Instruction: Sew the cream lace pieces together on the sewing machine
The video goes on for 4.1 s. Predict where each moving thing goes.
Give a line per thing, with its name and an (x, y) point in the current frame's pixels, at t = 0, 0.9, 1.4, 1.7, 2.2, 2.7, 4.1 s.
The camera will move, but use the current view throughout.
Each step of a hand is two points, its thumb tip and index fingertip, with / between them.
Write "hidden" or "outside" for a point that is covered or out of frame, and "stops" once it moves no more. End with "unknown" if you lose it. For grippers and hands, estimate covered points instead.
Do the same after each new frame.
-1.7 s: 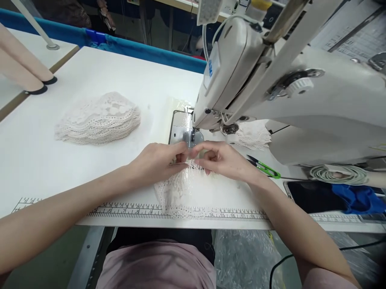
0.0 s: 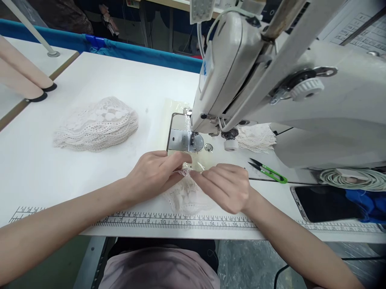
cream lace piece: (186, 191) (192, 177) (192, 170) (192, 168) (193, 167) (194, 164) (195, 153)
left hand: (182, 165)/(189, 162) (188, 166)/(194, 159) (190, 165)/(195, 152) (192, 163)/(195, 151) (193, 164)/(195, 151) (192, 161)/(194, 148) (190, 158)/(174, 169)
right hand: (197, 176)/(192, 181) (199, 149)/(195, 148) (199, 156)/(198, 147) (201, 155)/(198, 145) (201, 154)/(197, 146) (205, 152)/(199, 144) (206, 159)/(196, 157)

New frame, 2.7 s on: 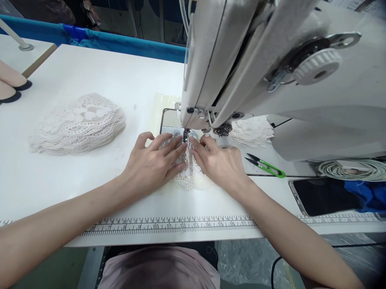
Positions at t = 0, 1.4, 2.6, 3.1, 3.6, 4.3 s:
cream lace piece: (188, 163) (188, 152) (188, 153) (187, 148) (187, 141) (184, 143)
left hand: (186, 161)/(188, 146) (182, 158)/(166, 170) (177, 159)/(187, 152) (177, 153)/(187, 147) (184, 147)/(184, 153) (181, 170)/(190, 156)
right hand: (200, 150)/(193, 142) (200, 158)/(190, 156) (204, 159)/(191, 159) (200, 151)/(190, 148) (194, 145)/(190, 145) (196, 156)/(189, 157)

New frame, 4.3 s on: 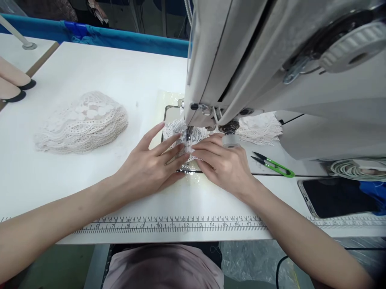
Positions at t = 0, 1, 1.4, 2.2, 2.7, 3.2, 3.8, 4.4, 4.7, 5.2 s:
cream lace piece: (187, 141) (185, 134) (184, 128) (182, 122) (182, 158) (189, 162) (191, 161) (188, 151) stops
left hand: (183, 169)/(192, 155) (182, 162)/(190, 152) (185, 159)/(189, 145) (182, 149)/(185, 133) (178, 149)/(188, 143) (185, 160)/(191, 146) (186, 158)/(190, 144) (184, 164)/(186, 157) (180, 165)/(190, 156) (181, 165)/(191, 154)
right hand: (199, 154)/(192, 156) (196, 155)/(190, 149) (195, 152)/(192, 145) (195, 149)/(194, 139) (201, 154)/(189, 150) (205, 149)/(193, 138) (203, 149)/(194, 136) (193, 167)/(190, 153) (200, 162)/(190, 163) (203, 162)/(192, 164)

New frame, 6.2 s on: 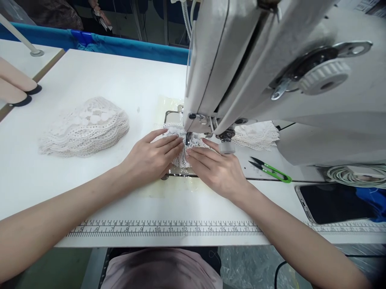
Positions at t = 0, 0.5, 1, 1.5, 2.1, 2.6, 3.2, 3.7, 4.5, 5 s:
cream lace piece: (184, 146) (182, 140) (181, 135) (178, 127) (175, 124) (179, 187) (182, 185) (182, 187) (184, 192) (187, 196)
left hand: (173, 155)/(186, 147) (180, 164)/(189, 156) (181, 162)/(186, 152) (181, 156)/(189, 145) (178, 153)/(179, 137) (176, 161)/(170, 152) (177, 155)/(176, 158) (177, 157)/(173, 158) (175, 164)/(174, 169) (176, 167)/(175, 174)
right hand: (195, 159)/(189, 159) (197, 159)/(189, 156) (192, 160)/(189, 154) (193, 156)/(188, 148) (202, 153)/(195, 146) (209, 164)/(199, 179) (189, 169)/(193, 175) (191, 165)/(187, 155) (192, 167)/(186, 164) (195, 173)/(184, 167)

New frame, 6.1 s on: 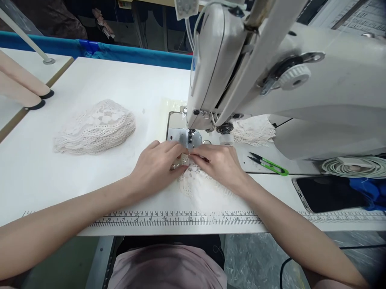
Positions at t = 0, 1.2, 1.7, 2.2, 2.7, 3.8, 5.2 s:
cream lace piece: (198, 178) (192, 170) (194, 162) (195, 160) (195, 155) (195, 145) (196, 143)
left hand: (184, 162)/(185, 158) (187, 161)/(194, 155) (187, 158)/(192, 151) (188, 157)/(192, 151) (187, 155)/(191, 148) (185, 147)/(190, 151) (189, 158)/(192, 152)
right hand: (194, 154)/(190, 157) (197, 155)/(194, 147) (198, 150)/(196, 140) (198, 150)/(196, 139) (199, 147)/(196, 136) (200, 152)/(194, 152) (193, 159)/(193, 151)

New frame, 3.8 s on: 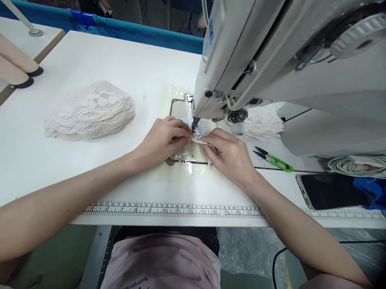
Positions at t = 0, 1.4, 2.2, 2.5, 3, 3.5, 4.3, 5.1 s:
cream lace piece: (199, 136) (200, 133) (199, 131) (198, 132) (199, 135) (201, 147) (182, 134) (181, 131)
left hand: (189, 137)/(193, 142) (193, 149)/(196, 143) (191, 144)/(195, 137) (191, 142)/(194, 135) (190, 142)/(194, 132) (192, 147)/(187, 142) (185, 134)/(186, 113) (194, 153)/(197, 138)
right hand: (205, 143)/(197, 143) (197, 150)/(197, 142) (199, 147)/(198, 137) (200, 145)/(199, 135) (199, 146)/(197, 134) (211, 133)/(207, 129) (212, 149)/(193, 146) (214, 145)/(198, 141)

